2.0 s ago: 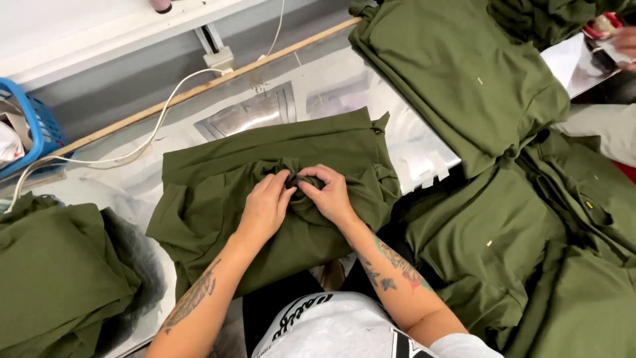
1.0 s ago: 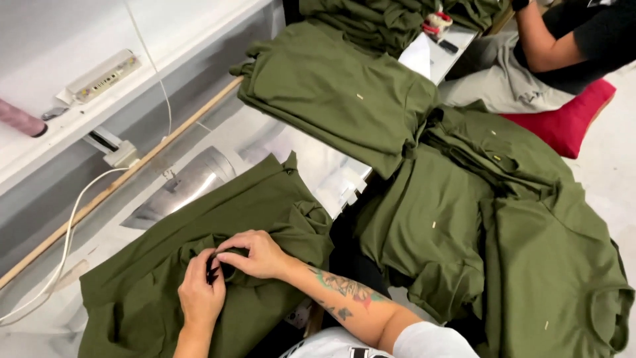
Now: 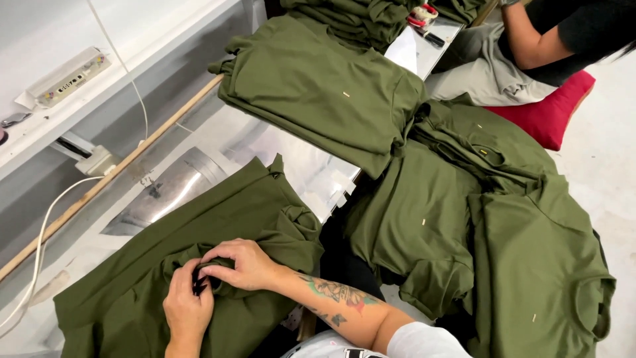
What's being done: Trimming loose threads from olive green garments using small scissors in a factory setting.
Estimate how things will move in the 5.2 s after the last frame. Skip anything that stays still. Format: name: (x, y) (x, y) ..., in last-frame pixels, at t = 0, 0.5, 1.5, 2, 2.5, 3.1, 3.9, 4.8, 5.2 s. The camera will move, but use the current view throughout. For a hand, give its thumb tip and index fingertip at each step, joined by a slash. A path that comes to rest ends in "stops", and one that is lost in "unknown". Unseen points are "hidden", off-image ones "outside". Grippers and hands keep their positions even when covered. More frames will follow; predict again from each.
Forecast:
olive green T-shirt: (194, 276) (189, 287) (190, 307) (191, 302) (188, 302) (190, 303) (204, 294) (211, 262) (206, 268)
small black thread snips: (199, 281) (197, 283) (192, 281) (215, 273) (211, 271) (214, 272) (240, 259) (191, 268) (181, 278)
left hand: (200, 279)/(198, 262) (199, 275)/(198, 265) (201, 288)/(189, 267) (216, 282)/(209, 268) (213, 279)/(208, 269) (215, 277)/(210, 267) (247, 268)/(250, 240) (213, 264)/(213, 256) (203, 267)/(202, 262)
right hand: (205, 269)/(201, 264) (210, 262)/(203, 263) (218, 265)/(216, 256) (226, 265)/(216, 258) (223, 267)/(214, 261) (223, 266)/(215, 260) (234, 266)/(239, 267) (227, 258)/(225, 255) (223, 260)/(221, 254)

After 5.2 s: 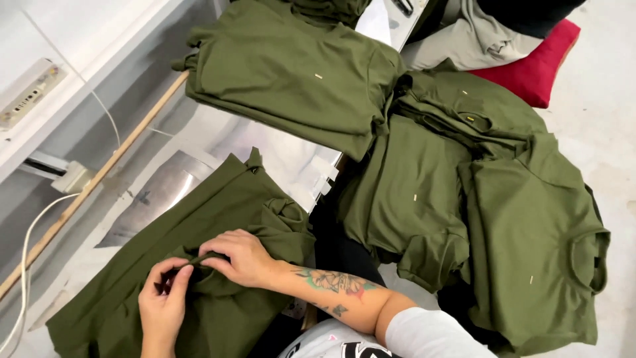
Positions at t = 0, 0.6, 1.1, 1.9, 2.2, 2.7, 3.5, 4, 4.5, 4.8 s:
olive green T-shirt: (189, 271) (164, 308) (177, 312) (181, 310) (180, 310) (180, 310) (178, 313) (177, 313) (189, 293) (182, 297)
small black thread snips: (165, 283) (174, 293) (185, 296) (196, 288) (195, 289) (200, 286) (192, 289) (169, 296) hidden hidden
left hand: (187, 269)/(185, 266) (186, 276)/(183, 272) (195, 299)/(182, 286) (200, 295)/(194, 283) (199, 294)/(194, 284) (201, 294)/(196, 282) (196, 293)/(191, 282) (177, 294)/(165, 284) outside outside/(89, 352)
right hand: (203, 261)/(201, 255) (201, 273)/(200, 266) (201, 275)/(197, 271) (207, 276)/(197, 273) (205, 277)/(197, 273) (207, 276)/(198, 273) (203, 275)/(195, 273) (201, 278)/(198, 272) (201, 242)/(195, 240) (190, 210)/(190, 205)

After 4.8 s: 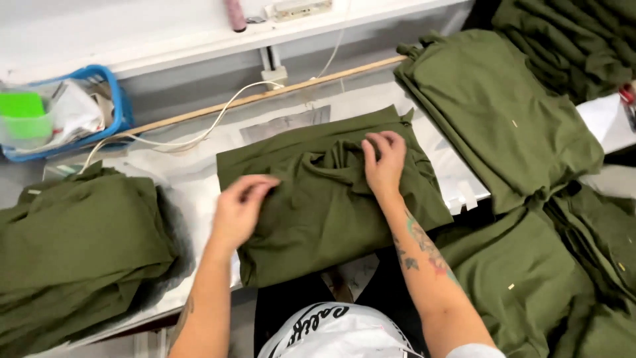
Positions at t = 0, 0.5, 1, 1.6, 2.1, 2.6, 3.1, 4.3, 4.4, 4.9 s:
olive green T-shirt: (323, 194) (326, 193) (323, 193) (335, 186) (330, 186) stops
small black thread snips: hidden hidden hidden (257, 227) (278, 204) (295, 211) (323, 213) (325, 216) (323, 215) (328, 218)
left hand: (254, 183)/(261, 178) (286, 208)/(290, 199) (299, 217)/(292, 217) (285, 212)/(270, 188) (303, 196)/(301, 185) (313, 205)/(310, 190) (319, 222)/(325, 207) (319, 222)/(326, 215) (317, 222)/(324, 213) (323, 223)/(327, 218)
right hand: (366, 144)/(368, 141) (320, 211)/(335, 206) (323, 179)/(323, 184) (337, 207)/(332, 207) (372, 186)/(370, 176) (324, 208)/(329, 201) (325, 218)/(324, 212) (328, 218)/(326, 214) stops

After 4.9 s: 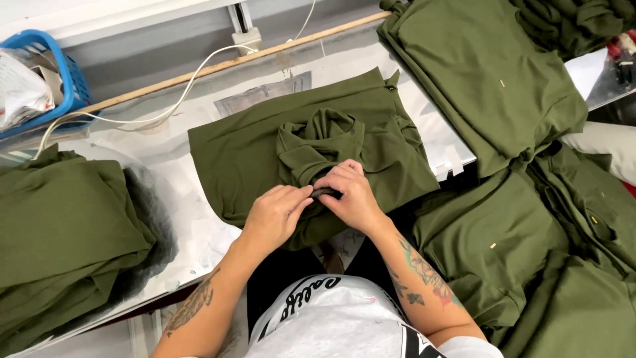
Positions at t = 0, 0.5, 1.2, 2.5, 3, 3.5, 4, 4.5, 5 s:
small black thread snips: (315, 193) (313, 192) (306, 197) (288, 197) (306, 194) (295, 193) (300, 203) (267, 194) (273, 173)
left hand: (310, 199)/(314, 193) (309, 200)/(313, 189) (318, 198)/(321, 189) (311, 197)/(308, 188) (332, 193)/(325, 178) (316, 186)/(318, 186) (324, 197)/(310, 177) (288, 183)/(289, 174) (285, 172)/(290, 161)
right hand: (318, 191)/(315, 189) (318, 195)/(318, 188) (373, 166)/(363, 179) (329, 190)/(328, 187) (345, 182)/(344, 169) (343, 179)/(341, 176) (331, 189)/(317, 181) (334, 181)/(316, 174) (328, 177)/(341, 170)

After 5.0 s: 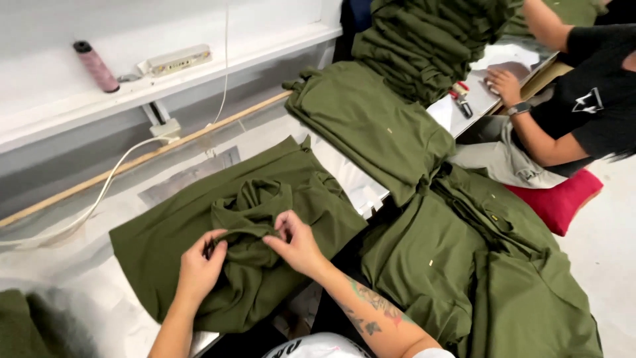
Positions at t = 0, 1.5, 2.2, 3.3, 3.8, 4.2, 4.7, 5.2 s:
olive green T-shirt: (238, 234) (227, 237) (246, 226) (230, 232) (250, 227) (251, 224) (242, 233) (247, 234)
small black thread snips: (210, 249) (198, 246) (189, 259) (198, 266) (166, 268) (198, 242) (147, 280) (151, 297)
left hand: (222, 245)/(225, 233) (212, 244)/(212, 238) (195, 260)/(193, 254) (205, 262)/(203, 245) (188, 254)/(182, 243) (218, 233)/(211, 222) (152, 266)/(158, 251) (156, 280)/(160, 269)
right hand: (265, 239)/(275, 229) (291, 303)/(260, 280) (253, 240)/(251, 228) (332, 226)/(372, 213) (219, 258)/(222, 233) (217, 255)/(217, 236) (221, 253)/(222, 240) (239, 228)/(223, 203)

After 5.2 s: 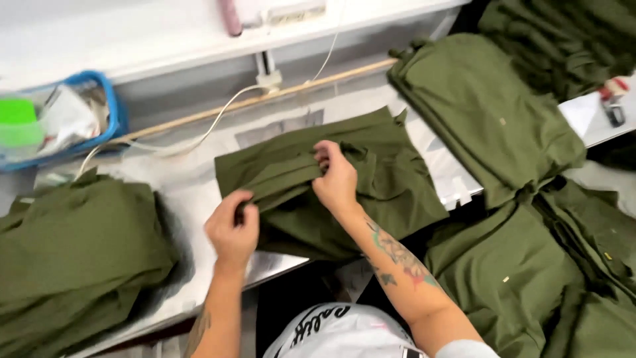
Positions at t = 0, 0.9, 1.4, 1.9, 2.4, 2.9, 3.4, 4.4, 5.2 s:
olive green T-shirt: (328, 184) (315, 172) (309, 178) (313, 174) (319, 179) stops
small black thread snips: (240, 213) (305, 191) (293, 214) (279, 187) (283, 176) (287, 168) (290, 161) (298, 160) (329, 179)
left hand: (246, 201)/(252, 192) (314, 190)/(322, 178) (315, 212)/(304, 207) (299, 184)/(301, 191) (313, 164)/(316, 157) (296, 165)/(298, 143) (294, 164)/(295, 153) (300, 164)/(302, 158) (329, 183)/(337, 172)
right hand: (321, 177)/(313, 150) (380, 193)/(375, 174) (337, 213)/(346, 204) (381, 175)/(369, 172) (462, 184)/(467, 159) (358, 170)/(369, 156) (380, 163)/(382, 162) (332, 199)/(331, 184) (332, 206)/(334, 187)

